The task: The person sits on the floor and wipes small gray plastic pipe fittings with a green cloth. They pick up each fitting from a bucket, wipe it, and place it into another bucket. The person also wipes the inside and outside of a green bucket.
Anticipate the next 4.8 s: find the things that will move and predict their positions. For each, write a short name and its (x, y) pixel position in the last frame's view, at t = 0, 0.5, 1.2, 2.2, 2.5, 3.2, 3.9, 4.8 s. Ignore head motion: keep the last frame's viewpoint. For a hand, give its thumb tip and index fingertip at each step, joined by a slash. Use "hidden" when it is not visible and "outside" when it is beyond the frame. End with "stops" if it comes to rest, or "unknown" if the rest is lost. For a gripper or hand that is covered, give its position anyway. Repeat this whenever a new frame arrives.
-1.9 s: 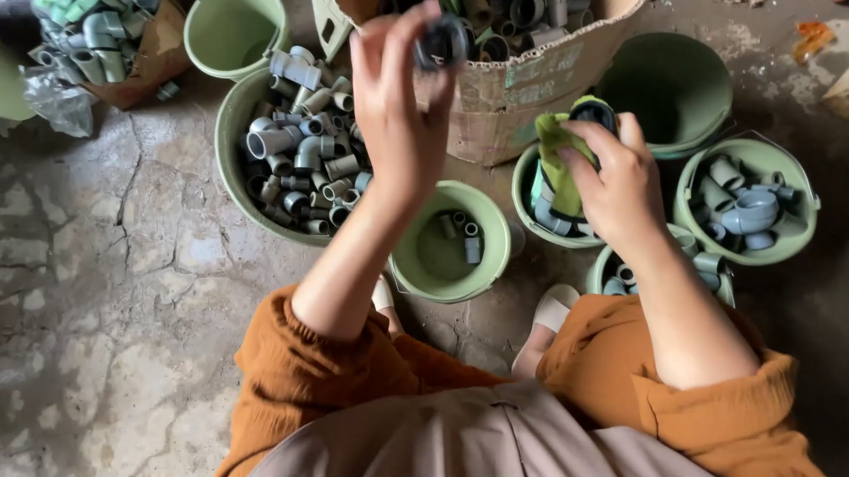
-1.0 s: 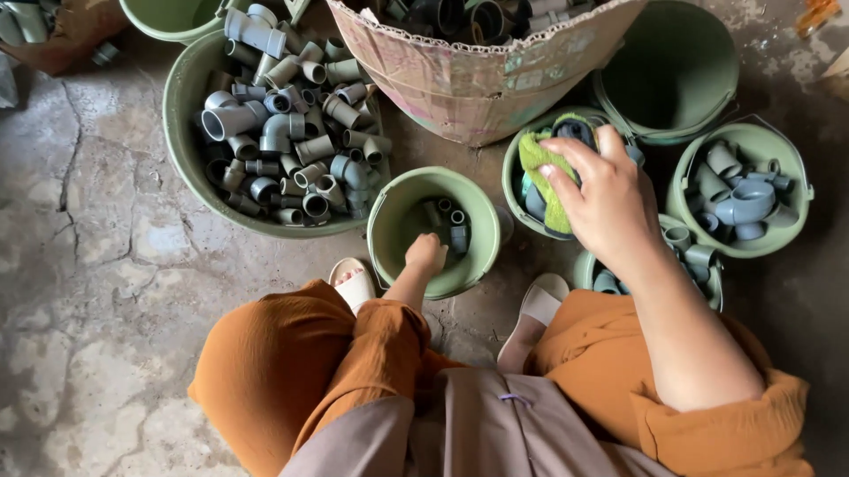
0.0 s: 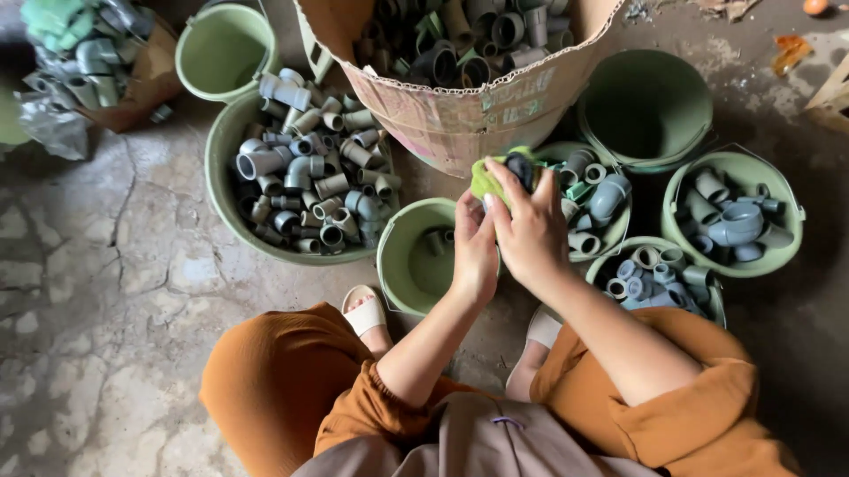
green cloth with dark trim: (499, 174) (468, 179) (487, 178) (490, 193) (488, 200) (487, 208) (500, 221) (522, 176)
blue-gray threaded pipe fitting: (459, 232) (432, 164) (454, 187) (451, 162) (442, 176) (442, 175) (448, 202) (447, 203)
left hand: (494, 203)/(485, 183) (433, 179)/(436, 158) (479, 196)/(466, 166) (448, 182)/(441, 155) (465, 185)/(461, 156) (470, 186)/(458, 171) (498, 219)/(465, 167) (465, 214)/(462, 165)
right hand: (493, 199)/(492, 158) (459, 213)/(449, 172) (498, 185)/(495, 135) (491, 208)/(489, 175) (488, 214)/(488, 173) (493, 214)/(483, 180) (491, 206)/(483, 182) (520, 193)/(522, 163)

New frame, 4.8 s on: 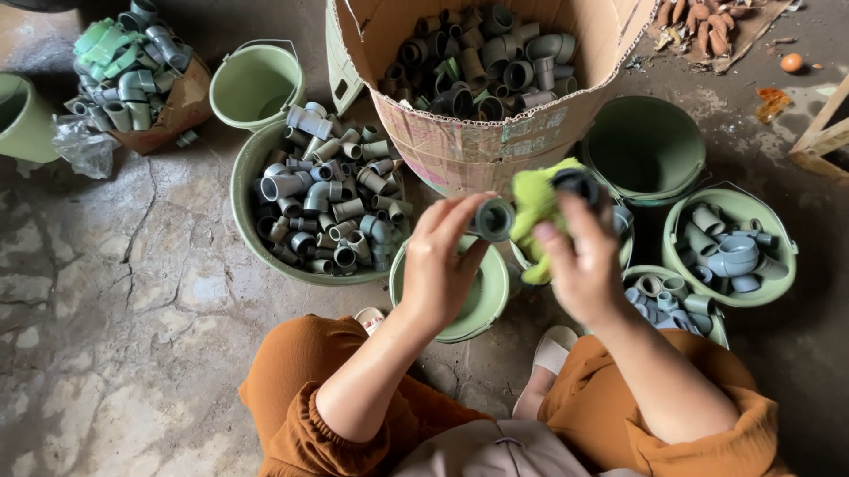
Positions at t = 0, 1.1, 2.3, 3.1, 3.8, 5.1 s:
green cloth with dark trim: (541, 205) (529, 239) (531, 250) (541, 202) (456, 199) (461, 198)
blue-gray threaded pipe fitting: (492, 219) (458, 94) hidden hidden hidden hidden
gray-green pipe reducer: hidden (459, 270) hidden (472, 186) (420, 229) (428, 200)
left hand: (488, 238)/(490, 193) (465, 110)/(450, 75) (462, 268)/(453, 284) (464, 151)/(470, 153) (416, 192)/(423, 173) (450, 202)/(429, 179)
right hand: (540, 220)/(542, 194) (547, 243)/(523, 215) (554, 264)/(529, 248) (546, 204)/(547, 159) (455, 216)/(452, 183) (463, 217)/(463, 193)

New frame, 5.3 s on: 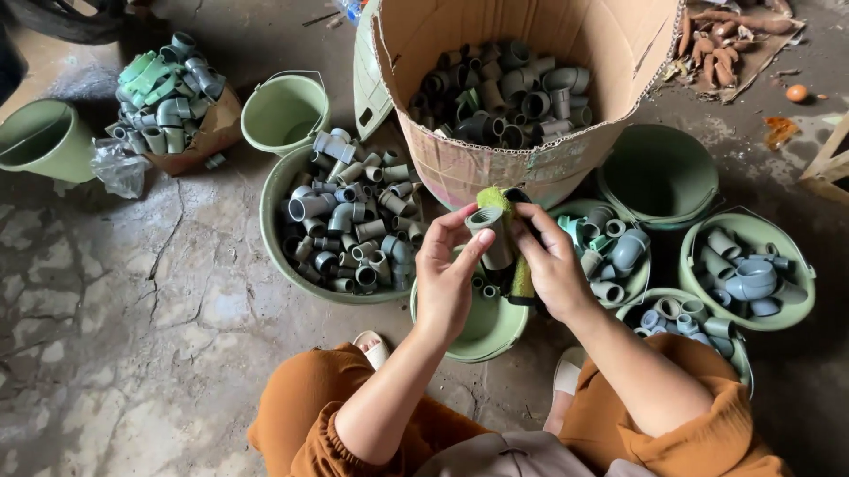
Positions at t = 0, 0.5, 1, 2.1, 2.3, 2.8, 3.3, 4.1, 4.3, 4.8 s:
green cloth with dark trim: (513, 238) (520, 239) (510, 230) (526, 262) (528, 289) (528, 210) (566, 203) (569, 218) (569, 217) (572, 225)
gray-green pipe reducer: (490, 236) (498, 231) (480, 214) (506, 229) (522, 248) (505, 211) (489, 179) hidden hidden hidden
left hand: (494, 234)/(474, 206) (521, 236)/(494, 209) (492, 218)/(473, 213) (524, 250)/(500, 210) (525, 259)/(521, 220) (506, 243)/(498, 205) (509, 197)/(483, 162) (516, 164)/(487, 124) (482, 242)/(469, 220) (490, 305)/(491, 297)
right hand: (508, 227)/(498, 213) (521, 222)/(509, 214) (505, 238)/(507, 219) (520, 227)/(508, 206) (525, 233)/(508, 224) (517, 245)/(518, 215) (567, 194)/(565, 179) (570, 200)/(567, 186) (570, 199)/(573, 184) (572, 208)/(573, 196)

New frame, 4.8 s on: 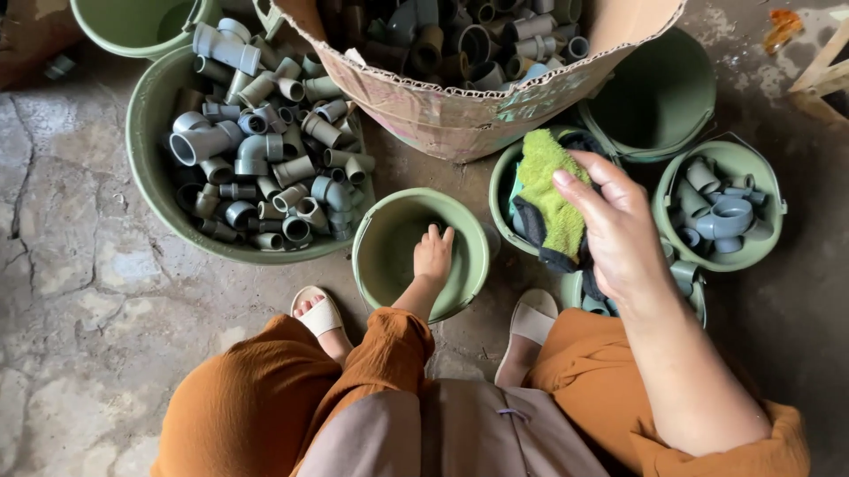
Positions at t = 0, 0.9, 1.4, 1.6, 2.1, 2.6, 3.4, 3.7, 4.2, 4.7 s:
green cloth with dark trim: (550, 196) (523, 215) (544, 204) (520, 216) (485, 237) (492, 241) (491, 251) (490, 255) (488, 254) (489, 246)
small blue-gray pipe coupling: (455, 241) (479, 224) (472, 276) (459, 239) (456, 242) (438, 224) (463, 252) (460, 241) stops
left hand: (446, 246)/(447, 238) (464, 232)/(468, 213) (450, 258)/(479, 245) (490, 250)/(461, 202) (471, 251)/(442, 212) (455, 232)/(422, 175) (480, 258)/(456, 212) (476, 241)/(446, 187) (464, 236)/(442, 199) (455, 234)/(453, 210)
right hand: (553, 174)/(554, 153) (513, 213)/(512, 183) (496, 247)/(533, 207) (549, 229)/(527, 178) (491, 255)/(478, 202) (504, 254)/(490, 200) (503, 251)/(495, 196) (502, 241)/(508, 191) (492, 226)/(479, 217) (497, 228)/(485, 212)

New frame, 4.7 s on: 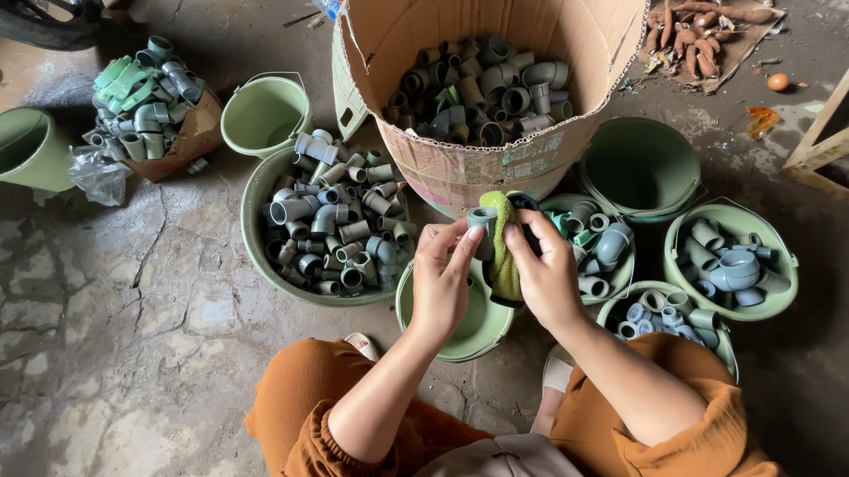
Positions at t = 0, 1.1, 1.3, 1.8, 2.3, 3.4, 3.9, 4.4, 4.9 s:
green cloth with dark trim: (503, 242) (500, 228) (500, 230) (526, 285) (532, 247) (534, 232) (543, 233) (509, 206) (500, 230)
small blue-gray pipe coupling: (482, 221) (461, 225) (443, 218) (508, 258) (458, 128) hidden hidden hidden hidden
small gray pipe coupling: (469, 282) (469, 282) (469, 282) (469, 282) (469, 282) hidden (468, 281) (482, 224) (442, 199)
left hand: (478, 230)/(477, 219) (475, 228)/(467, 205) (455, 222)/(450, 196) (534, 286)/(527, 228) (459, 139)/(455, 109) (473, 297)/(475, 290) (460, 288)/(471, 285) (476, 220)/(486, 229) (423, 203)/(439, 208)
right hand: (507, 228)/(499, 220) (481, 250)/(492, 230) (490, 248)/(494, 232) (521, 237)/(512, 238) (533, 203)/(527, 203) (521, 196)/(527, 201) (533, 196)/(539, 203) (483, 241)/(503, 192) (495, 246)/(493, 241)

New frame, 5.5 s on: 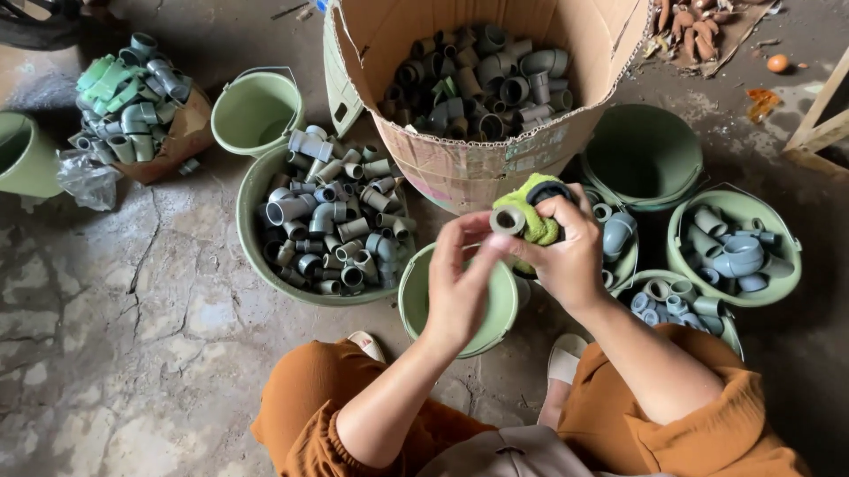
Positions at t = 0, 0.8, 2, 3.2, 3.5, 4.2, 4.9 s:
green cloth with dark trim: (533, 209) (545, 212) (546, 241) (570, 227) (574, 222) (579, 217) (556, 226)
small green bucket: (458, 298) (458, 298) (458, 298) (476, 316) (469, 301) (453, 275) (479, 302)
small gray pipe coupling: (507, 221) (476, 211) hidden hidden hidden hidden hidden
left hand: (510, 237)/(495, 214) (458, 204)/(467, 191) (477, 124)/(461, 114) (423, 277)/(429, 280) (408, 266)/(407, 266) (391, 227)/(402, 230) (455, 254)/(433, 265)
right hand: (495, 240)/(535, 221) (527, 235)/(532, 217) (531, 229)/(531, 217) (559, 213)/(558, 196) (564, 208)/(561, 192) (568, 201)/(569, 185) (541, 218)/(541, 203)

